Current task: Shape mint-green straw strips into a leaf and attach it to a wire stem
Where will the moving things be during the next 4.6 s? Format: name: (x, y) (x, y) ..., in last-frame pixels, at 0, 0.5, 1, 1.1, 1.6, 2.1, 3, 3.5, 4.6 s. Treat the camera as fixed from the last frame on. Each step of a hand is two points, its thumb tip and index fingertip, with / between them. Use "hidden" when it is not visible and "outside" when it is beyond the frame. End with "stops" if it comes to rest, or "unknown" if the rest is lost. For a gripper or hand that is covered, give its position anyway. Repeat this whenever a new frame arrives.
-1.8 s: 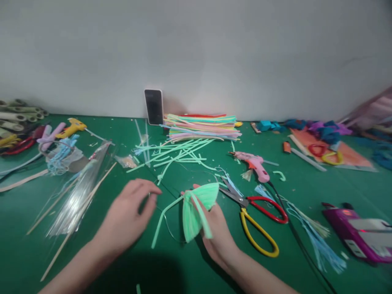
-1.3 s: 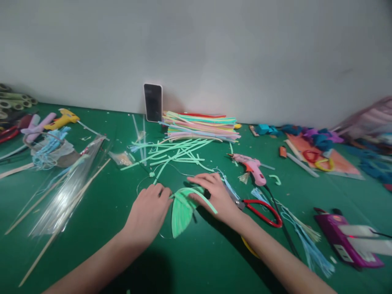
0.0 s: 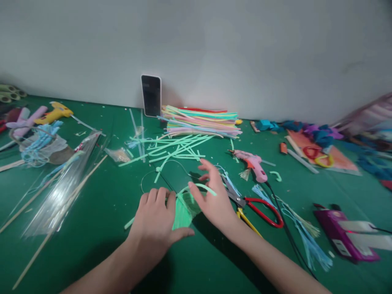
mint-green woven leaf on a wire stem: (183, 211) (182, 212) (183, 212) (183, 213) (180, 207) (177, 208) (178, 208) (177, 205) (183, 192)
left hand: (190, 229)/(172, 196) (184, 224)/(174, 195) (186, 225)/(176, 197) (185, 225)/(176, 198) (174, 219)/(169, 198) (179, 217)/(171, 192) (180, 217)/(171, 195) (176, 215)/(170, 195) (176, 200)/(180, 182)
right hand: (193, 182)/(200, 160) (187, 203)/(177, 191) (186, 199)/(180, 194) (186, 198)/(180, 194) (204, 199)/(192, 190) (183, 198)/(178, 194) (188, 195)/(181, 193) (197, 205)/(191, 196) (202, 188)/(195, 186)

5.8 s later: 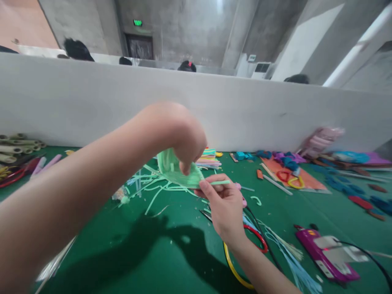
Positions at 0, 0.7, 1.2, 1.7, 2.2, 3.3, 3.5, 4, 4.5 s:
mint-green woven leaf on a wire stem: (179, 170) (179, 218) (179, 220) (179, 220) (179, 219) (177, 216) stops
right hand: (201, 180)/(205, 182) (193, 223)/(198, 223) (202, 236)/(202, 239) (204, 236)/(203, 240) (206, 234)/(204, 240) (208, 232)/(204, 237) (207, 233)/(203, 236) (207, 235)/(207, 239) (204, 231)/(205, 237)

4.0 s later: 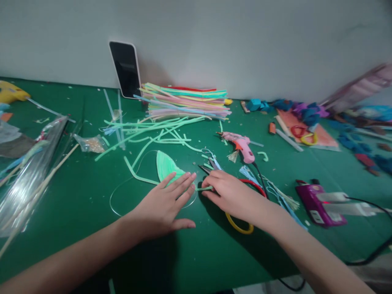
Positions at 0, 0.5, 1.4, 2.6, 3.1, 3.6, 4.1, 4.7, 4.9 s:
mint-green woven leaf on a wire stem: (170, 171) (170, 171) (170, 172) (170, 197) (169, 216) (162, 232) (168, 188) (123, 176) (133, 173)
left hand: (195, 228)/(195, 188) (195, 227)/(195, 188) (195, 221)/(196, 186) (153, 191)/(154, 194) (156, 193)/(157, 203) (157, 207)/(157, 213) (90, 205)/(111, 213) (148, 164)/(151, 152) (158, 166)/(152, 151)
right hand: (204, 189)/(204, 192) (201, 186)/(202, 192) (193, 205)/(194, 191) (171, 191)/(177, 185) (185, 188)/(168, 189) (172, 210)/(176, 199) (187, 171)/(191, 170) (175, 185)/(173, 169) (181, 184)/(175, 169)

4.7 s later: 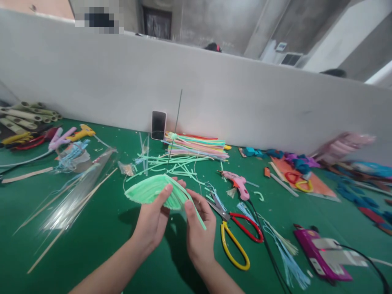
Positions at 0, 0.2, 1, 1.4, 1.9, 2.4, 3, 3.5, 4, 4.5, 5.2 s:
mint-green woven leaf on a wire stem: (157, 191) (162, 191) (157, 191) (164, 196) (163, 195) (164, 195) (154, 189) (147, 187) (148, 188) (162, 233) (157, 183)
left hand: (173, 185)/(173, 179) (178, 187)/(173, 178) (173, 185)/(171, 181) (182, 192)/(176, 190) (177, 191)/(174, 190) (178, 191)/(175, 185) (167, 183)/(164, 181) (165, 181)/(161, 179) (178, 193)/(176, 191) unknown
right hand: (186, 202)/(185, 192) (190, 202)/(187, 193) (190, 197)/(187, 185) (197, 194)/(197, 183) (198, 194)/(197, 187) (188, 201)/(185, 193) (182, 205)/(178, 197) (176, 206)/(177, 205) (179, 201)/(179, 204) (178, 202)/(177, 207) (178, 204)/(178, 194)

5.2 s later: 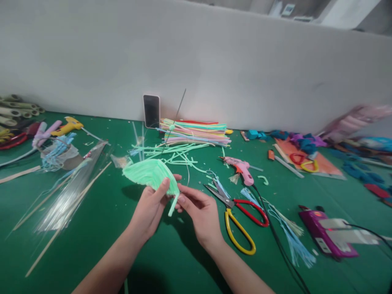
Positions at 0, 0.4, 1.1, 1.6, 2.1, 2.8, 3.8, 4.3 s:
mint-green woven leaf on a wire stem: (152, 175) (158, 180) (145, 183) (143, 183) (144, 184) (164, 175) (175, 170) (171, 174)
left hand: (170, 177)/(179, 177) (177, 184)/(183, 185) (169, 179)/(163, 175) (165, 177)/(158, 175) (170, 180)/(160, 178) (149, 175)/(151, 169) (145, 170)/(149, 175) (146, 169)/(150, 173)
right hand: (177, 197)/(177, 185) (177, 202)/(177, 195) (181, 192)/(178, 195) (181, 192)/(176, 191) (180, 195)/(181, 204) (194, 188)/(193, 196) (201, 182)/(200, 189) (199, 183)/(195, 192)

